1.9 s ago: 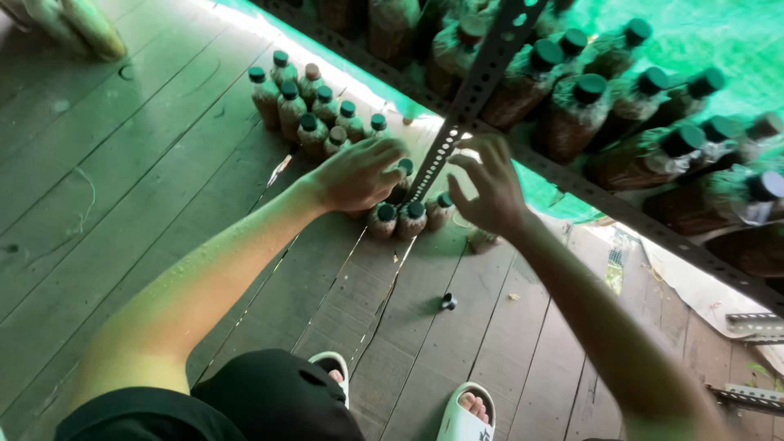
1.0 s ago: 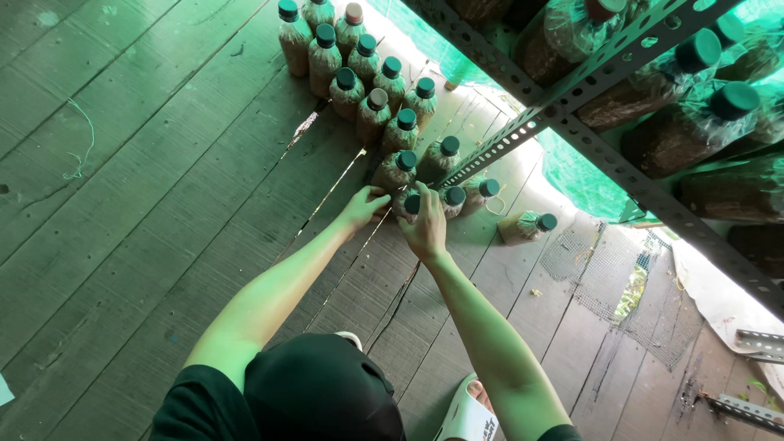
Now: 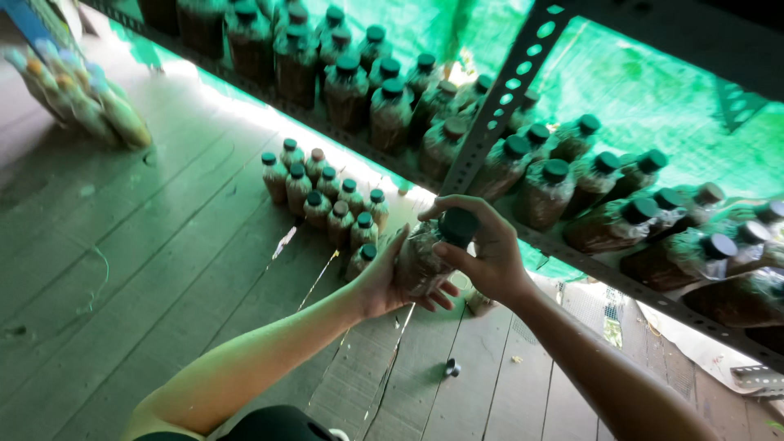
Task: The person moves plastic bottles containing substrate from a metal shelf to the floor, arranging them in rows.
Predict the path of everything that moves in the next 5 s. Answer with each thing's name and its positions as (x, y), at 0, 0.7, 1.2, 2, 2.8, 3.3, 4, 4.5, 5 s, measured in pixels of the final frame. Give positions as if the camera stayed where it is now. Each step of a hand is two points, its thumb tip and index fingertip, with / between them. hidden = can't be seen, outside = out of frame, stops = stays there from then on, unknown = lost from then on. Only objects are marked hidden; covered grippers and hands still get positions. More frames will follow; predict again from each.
black-capped substrate bottle: (431, 254) (505, 268) (522, 287) (536, 289) (565, 303) (660, 225) outside outside outside
left hand: (409, 218)/(449, 260) (494, 279)/(492, 222) (498, 269)/(506, 209) (510, 272)/(514, 199) (507, 278)/(515, 201) (606, 205)/(583, 144) outside outside outside
right hand: (427, 249)/(444, 191) (538, 218)/(515, 192) (540, 237)/(533, 219) (601, 249)/(607, 170) (573, 296)/(581, 215) (591, 257)/(655, 162) outside outside outside

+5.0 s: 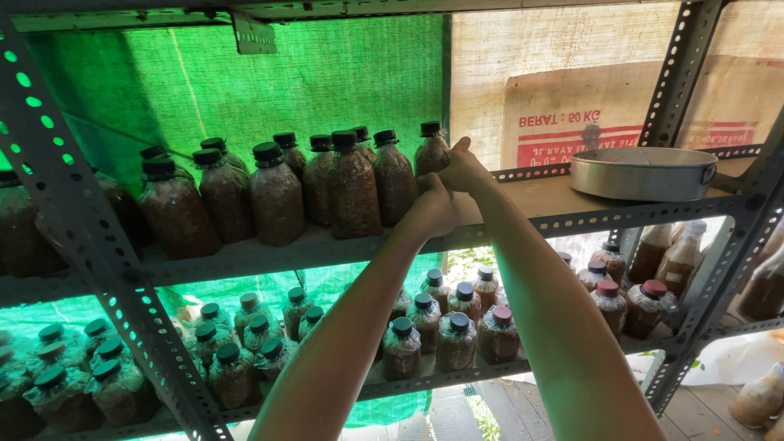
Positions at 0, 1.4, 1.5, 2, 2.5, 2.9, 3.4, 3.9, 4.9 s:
black-capped substrate bottle: (432, 157) (354, 171) stops
black-capped substrate bottle: outside outside outside outside outside outside outside outside (311, 246)
left hand: (450, 200)/(434, 187) (337, 348)/(345, 337) (309, 373)/(315, 365) outside outside outside outside outside (358, 242)/(320, 236)
right hand: (421, 181)/(455, 155) (418, 211)/(434, 179) (391, 244)/(396, 221) (277, 439)/(270, 434) outside outside outside outside (340, 268)/(384, 224)

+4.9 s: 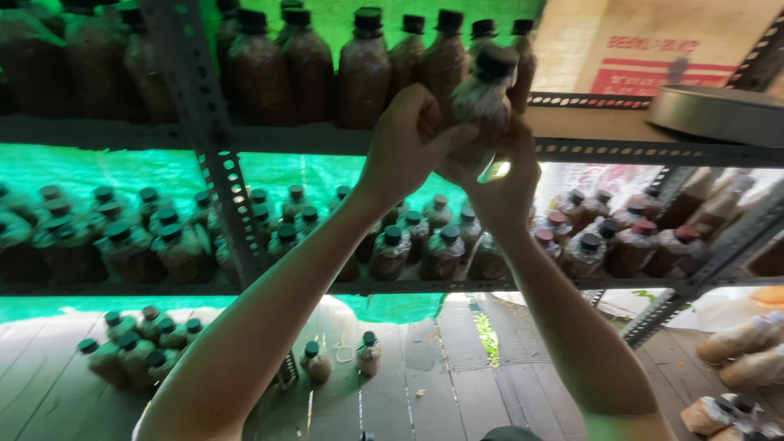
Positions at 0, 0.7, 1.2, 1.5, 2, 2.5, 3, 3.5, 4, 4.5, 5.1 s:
black-capped substrate bottle: (478, 113) (533, 74) (522, 72) (522, 71) (523, 70) (523, 72) (525, 73) (524, 75) (502, 100) hidden hidden
left hand: (471, 131)/(434, 120) (505, 113)/(502, 111) (512, 115)/(502, 99) (514, 120)/(502, 100) (512, 112)/(505, 101) (511, 112)/(498, 108) (515, 120)/(500, 113) (511, 122)/(503, 111) (392, 192)/(395, 191) (212, 356)/(213, 357) (225, 401)/(216, 379)
right hand: (445, 154)/(495, 118) (500, 110)/(550, 84) (502, 122)/(531, 90) (500, 123)/(537, 90) (505, 122)/(537, 85) (510, 118)/(533, 97) (507, 119)/(542, 98) (519, 114)/(543, 95) (456, 156)/(469, 143) (267, 321)/(261, 316) (228, 372)/(222, 361)

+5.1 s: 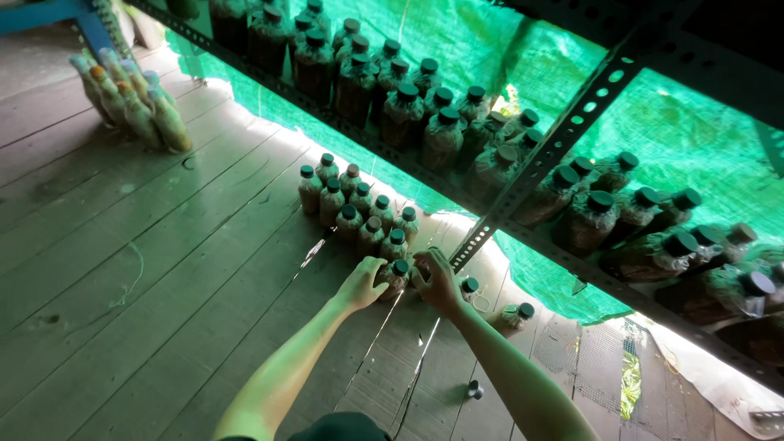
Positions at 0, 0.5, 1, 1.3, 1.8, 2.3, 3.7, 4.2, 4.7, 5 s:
black-capped substrate bottle: (392, 278) (392, 278) (392, 278) (392, 278) (392, 278) (381, 266) (342, 310) stops
black-capped substrate bottle: (393, 246) (393, 246) (393, 246) (393, 246) (393, 246) (393, 246) (374, 285) (377, 303) (374, 298) (370, 291)
left hand: (387, 283)/(386, 261) (371, 279)/(367, 265) (340, 310)/(336, 296) (354, 285)/(348, 272) (341, 293)/(337, 280) (386, 287)/(370, 252) (348, 337)/(344, 296) (343, 341)/(348, 299) (334, 304)/(344, 278) (366, 277)/(368, 263)
right hand: (414, 268)/(413, 255) (407, 268)/(404, 256) (398, 308)/(395, 292) (383, 309)/(386, 292) (376, 301)/(380, 285) (389, 288)/(393, 258) (366, 300)/(382, 273) (366, 321)/(383, 289) (375, 318)/(387, 285) (405, 291)/(404, 269)

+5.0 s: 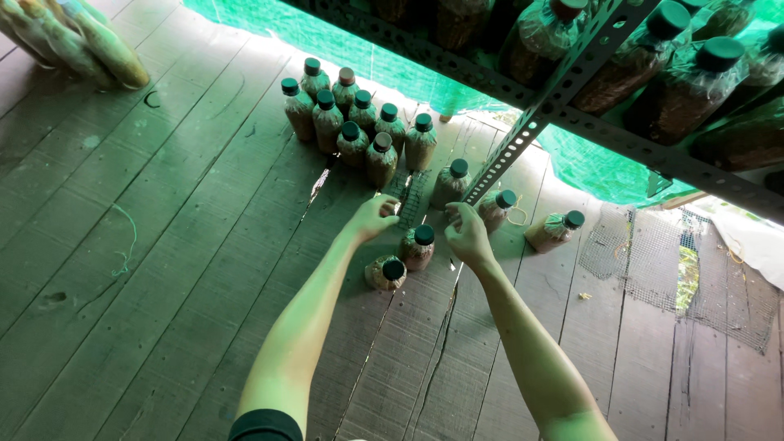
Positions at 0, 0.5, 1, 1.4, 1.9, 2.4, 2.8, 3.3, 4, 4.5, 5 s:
black-capped substrate bottle: (451, 184) (452, 182) (428, 194) (352, 226) (323, 247) (324, 244) (322, 245) (317, 250) (323, 235) stops
brown-capped substrate bottle: (381, 159) (381, 159) (381, 159) (381, 159) (375, 144) (373, 148) (358, 216) (359, 227) (360, 215) stops
black-capped substrate bottle: (496, 209) (496, 209) (496, 209) (496, 209) (496, 209) (496, 209) (496, 209) (496, 209) (496, 209) (480, 194) (476, 206)
left hand: (400, 219)/(399, 201) (451, 198)/(452, 159) (436, 204)/(427, 179) (363, 233)/(345, 210) (330, 260)/(309, 235) (332, 257)/(312, 233) (331, 256)/(312, 232) (324, 265)/(300, 231) (361, 241)/(348, 230) (471, 227)/(464, 206) (479, 234)/(466, 200)
right hand: (449, 230)/(445, 205) (455, 216)/(443, 192) (446, 212)/(444, 186) (417, 198)/(410, 181) (362, 169)/(395, 145) (365, 162)/(385, 142) (351, 225)/(365, 197) (357, 243)/(368, 203) (402, 217)/(415, 191) (469, 210)/(499, 180) (475, 216)/(492, 192)

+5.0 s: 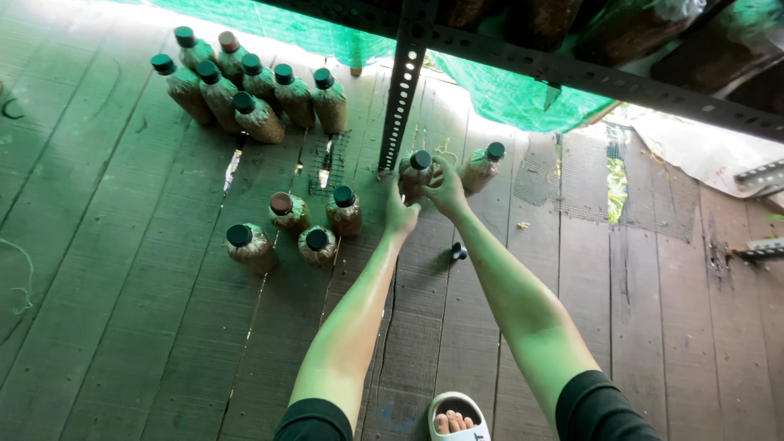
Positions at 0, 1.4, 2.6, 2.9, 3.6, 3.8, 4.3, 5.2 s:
black-capped substrate bottle: (416, 175) (375, 220) (385, 220) stops
black-capped substrate bottle: (481, 167) (454, 184) (407, 251) stops
black-capped substrate bottle: (258, 118) (258, 118) (258, 118) (258, 118) (265, 135) (248, 155) (253, 193) (262, 182)
left hand: (424, 206)/(404, 171) (398, 248)/(385, 232) (294, 175)/(290, 173) (275, 147)/(249, 128) (285, 148)/(257, 124) (271, 166)/(244, 144) (272, 203)/(254, 172) (246, 198)/(239, 171)
right hand: (418, 187)/(431, 157) (439, 198)/(467, 175) (393, 275)/(430, 245) (312, 258)/(321, 235) (264, 216)/(267, 184) (272, 217)/(275, 189) (276, 224)/(274, 193) (295, 220)/(288, 186)

